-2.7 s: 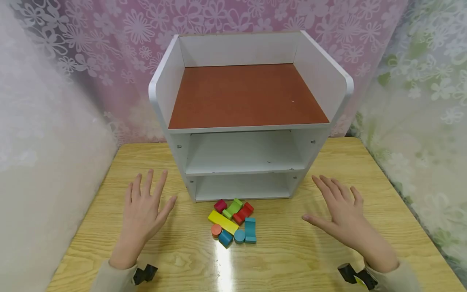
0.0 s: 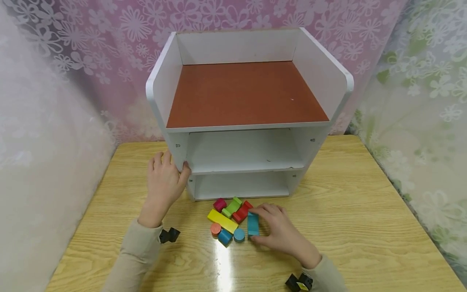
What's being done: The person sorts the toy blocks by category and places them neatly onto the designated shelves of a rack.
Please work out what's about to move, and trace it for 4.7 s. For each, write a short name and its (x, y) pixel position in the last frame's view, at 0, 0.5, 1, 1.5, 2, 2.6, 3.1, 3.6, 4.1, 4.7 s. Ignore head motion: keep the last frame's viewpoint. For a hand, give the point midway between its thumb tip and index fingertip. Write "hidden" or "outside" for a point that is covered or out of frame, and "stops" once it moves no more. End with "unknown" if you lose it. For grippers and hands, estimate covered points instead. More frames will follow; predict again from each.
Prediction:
teal arch block: (253, 225) (254, 218) (251, 205) (244, 171) (230, 115) (217, 103) stops
right hand: (255, 224) (254, 216) (251, 204) (245, 170) (231, 115) (219, 101) (216, 100) (219, 93) (234, 127) (250, 178)

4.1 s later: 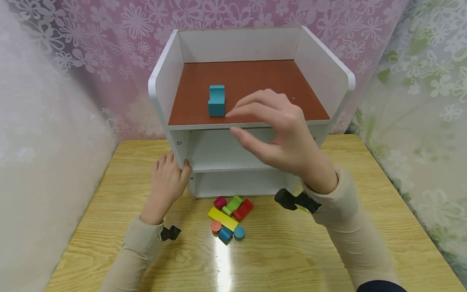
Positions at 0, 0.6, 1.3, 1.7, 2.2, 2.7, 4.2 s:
red arch block: (243, 209) (243, 209) (243, 209) (244, 211) (242, 212) (247, 211) (251, 213)
right hand: (236, 125) (251, 176) (252, 203) (248, 209) (245, 213) (250, 210) (254, 213)

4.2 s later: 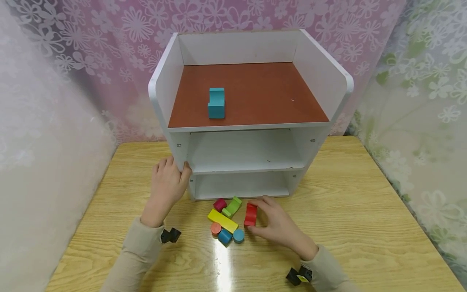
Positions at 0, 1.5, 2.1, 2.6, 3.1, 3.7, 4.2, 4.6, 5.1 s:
red arch block: (251, 215) (262, 191) (259, 131) (250, 98) (249, 103) stops
right hand: (253, 214) (265, 191) (263, 131) (253, 98) (251, 100) (254, 97) (256, 87) (263, 92) (271, 130)

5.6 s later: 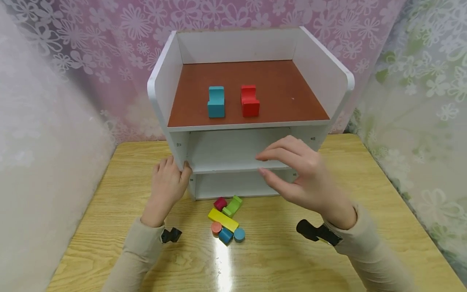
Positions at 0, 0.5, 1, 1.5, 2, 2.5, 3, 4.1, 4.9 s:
lime green arch block: (233, 206) (233, 206) (233, 206) (233, 206) (233, 206) (232, 206) (237, 206) (246, 212) (261, 216)
right hand: (263, 166) (253, 192) (244, 198) (237, 201) (235, 205) (234, 204) (239, 206) (248, 213) (264, 217)

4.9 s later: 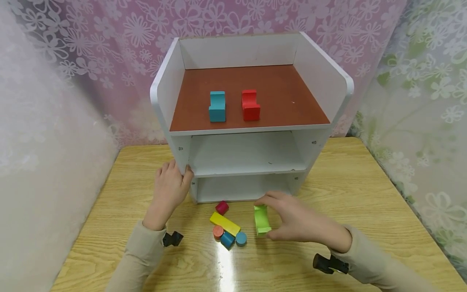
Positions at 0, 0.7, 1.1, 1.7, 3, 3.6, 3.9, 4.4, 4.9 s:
lime green arch block: (262, 220) (273, 208) (276, 194) (283, 150) (284, 103) stops
right hand: (265, 220) (276, 210) (280, 195) (287, 152) (289, 102) (289, 103) (289, 103) (289, 94) (286, 95)

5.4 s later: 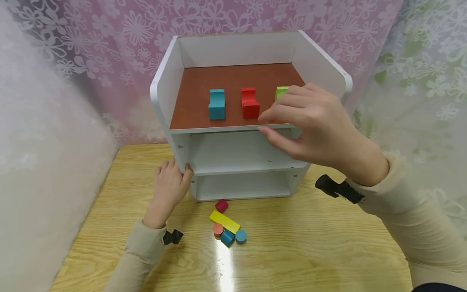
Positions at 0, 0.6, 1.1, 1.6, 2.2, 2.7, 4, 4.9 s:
right hand: (265, 128) (252, 167) (245, 191) (238, 207) (232, 219) (231, 222) (232, 223) (234, 220)

